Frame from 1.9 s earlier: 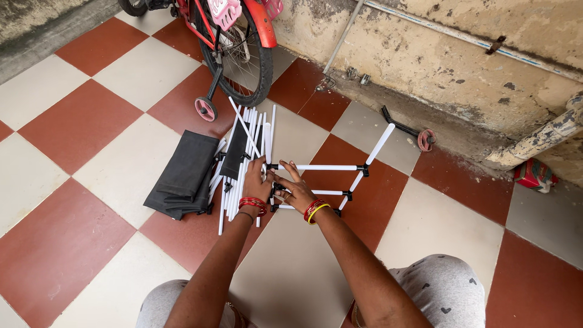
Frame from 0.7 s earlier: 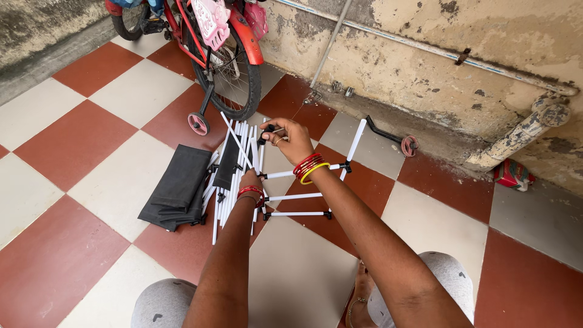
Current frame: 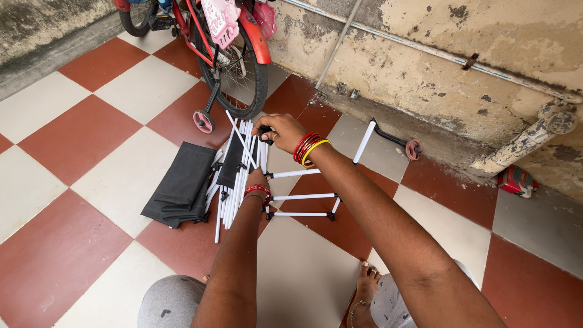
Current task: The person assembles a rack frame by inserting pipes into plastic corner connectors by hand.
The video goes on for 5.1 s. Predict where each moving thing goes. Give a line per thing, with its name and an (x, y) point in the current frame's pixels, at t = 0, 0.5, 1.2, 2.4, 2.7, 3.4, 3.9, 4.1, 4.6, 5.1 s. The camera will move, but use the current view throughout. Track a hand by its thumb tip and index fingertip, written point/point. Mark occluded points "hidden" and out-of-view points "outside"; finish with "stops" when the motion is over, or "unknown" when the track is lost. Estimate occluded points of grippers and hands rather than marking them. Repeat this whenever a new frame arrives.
black plastic corner connector: (265, 134) (263, 137) (261, 139) (262, 143) stops
right hand: (262, 137)/(255, 132) (262, 141)/(263, 125) (251, 141)/(281, 138) (256, 139)/(263, 123) (253, 136)/(265, 133) (260, 137)/(264, 129) (251, 132)/(269, 140) (248, 138)/(273, 140) (258, 141)/(266, 134) (249, 138)/(271, 140)

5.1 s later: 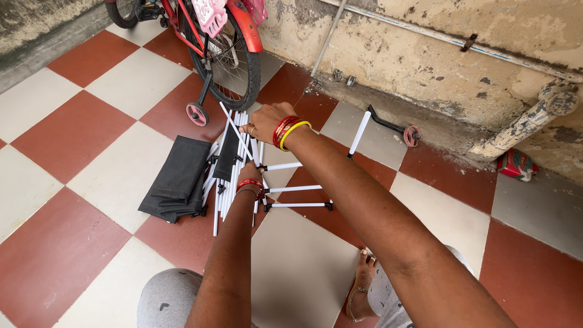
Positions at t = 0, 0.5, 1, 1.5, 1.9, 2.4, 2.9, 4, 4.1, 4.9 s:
white pipe rack frame with black joints: (302, 178) (303, 176) (305, 173) (306, 173) (307, 169) (307, 168) (311, 166) (313, 172) (313, 170) (317, 166)
black plastic corner connector: (251, 135) (256, 132) (253, 129) (256, 131) (259, 125) (260, 128) (263, 131) (286, 136) (288, 134) (303, 137)
left hand: (262, 168)/(258, 168) (262, 169)/(258, 169) (262, 167)/(258, 167) (263, 166)/(259, 167) (264, 163)/(258, 163) (250, 175)/(253, 170) (264, 199)/(269, 191) (255, 194)/(257, 193) (250, 197)/(251, 194) (254, 195)/(249, 179)
right hand: (240, 130)/(264, 131) (257, 131)/(241, 125) (251, 128)/(250, 120) (277, 143)/(274, 130) (281, 186)/(271, 155) (286, 181)/(268, 155) (284, 182)/(268, 156) (279, 207)/(268, 183) stops

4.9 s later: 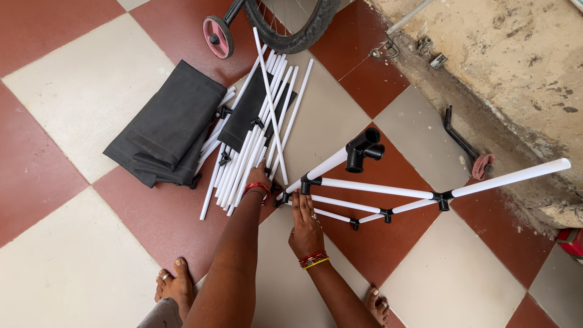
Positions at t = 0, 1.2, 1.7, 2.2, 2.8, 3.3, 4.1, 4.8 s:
white pipe rack frame with black joints: (366, 196) (364, 198) (356, 201) (353, 193) (365, 202) (349, 194) (334, 187) (339, 185)
black plastic corner connector: (362, 150) (341, 146) (309, 153) (304, 132) (310, 139) (299, 126) (287, 118) (287, 120)
black plastic corner connector: (268, 171) (268, 200) (287, 214) (293, 216) (295, 210) (320, 203) (407, 191) (511, 172)
left hand: (266, 181)/(265, 158) (271, 207)/(260, 196) (278, 222)/(280, 208) (279, 196)/(274, 180) (313, 175)/(316, 171) (302, 169)/(297, 162) (296, 161)/(279, 165) (297, 162)/(292, 174)
right hand: (304, 225)/(296, 191) (303, 232)/(299, 191) (290, 227)/(297, 193) (296, 217)/(297, 189) (294, 212)/(297, 184) (310, 210)/(314, 206) (405, 190)/(398, 174) (514, 174)/(515, 163)

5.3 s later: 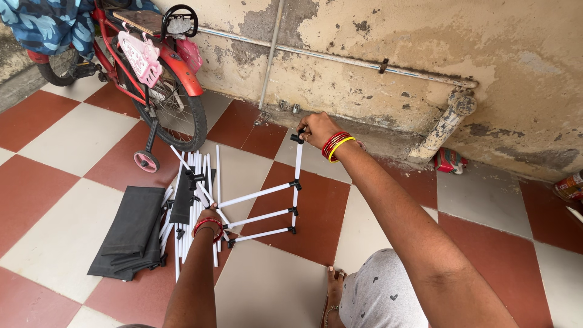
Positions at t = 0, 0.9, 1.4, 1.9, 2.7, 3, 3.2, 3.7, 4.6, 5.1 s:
black plastic corner connector: (298, 137) (297, 137) (298, 138) (298, 139) (299, 144) stops
right hand: (303, 138)/(301, 132) (301, 139)/(300, 132) (302, 140)/(302, 135) (303, 140)/(299, 137) (302, 141)/(305, 134) (296, 141)/(305, 135) (294, 140)/(308, 139) (294, 144)/(307, 135) (291, 137)/(310, 144) (293, 142)/(303, 135)

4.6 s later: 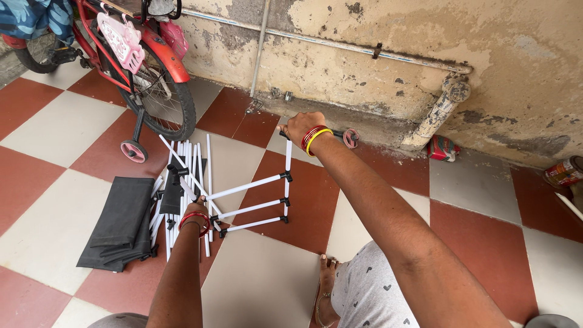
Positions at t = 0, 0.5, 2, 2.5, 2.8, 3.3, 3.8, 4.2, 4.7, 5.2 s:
right hand: (280, 129)/(299, 135) (282, 133)/(292, 127) (278, 133)/(293, 137) (280, 133)/(292, 132) (280, 128)/(297, 135) (285, 140)/(278, 133) (283, 137)/(285, 132) (281, 134)/(287, 130) (308, 152)/(311, 153) (237, 213)/(214, 186)

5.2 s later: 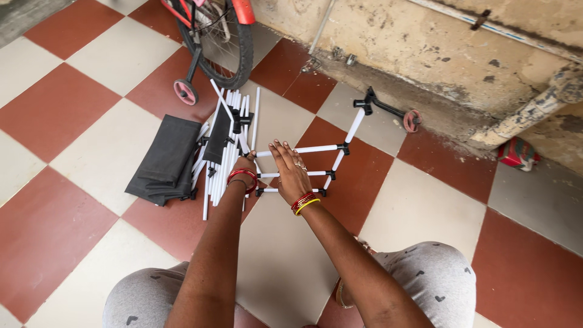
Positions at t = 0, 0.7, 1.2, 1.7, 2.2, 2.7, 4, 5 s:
black plastic corner connector: (240, 121) (254, 124) (263, 130) (279, 144) (291, 144) (294, 142) (254, 116) (242, 121)
black plastic corner connector: (365, 102) (377, 101) (385, 102) (400, 105) hidden hidden (369, 93) (362, 101)
white plastic pipe: hidden hidden hidden hidden hidden (214, 187) (263, 197) (271, 192)
left hand: (254, 150)/(251, 168) (261, 168)/(251, 178) (244, 208)/(241, 207) (225, 213)/(220, 212) (212, 216)/(208, 209) (215, 216)/(211, 214) (249, 227)/(251, 225) (250, 123)/(248, 120)
right hand: (288, 176)/(271, 145) (280, 179)/(265, 149) (279, 177)/(267, 151) (274, 175)/(268, 156) (271, 172)/(269, 157) (274, 174)/(270, 154) (246, 199)/(268, 148) (263, 184)/(262, 150)

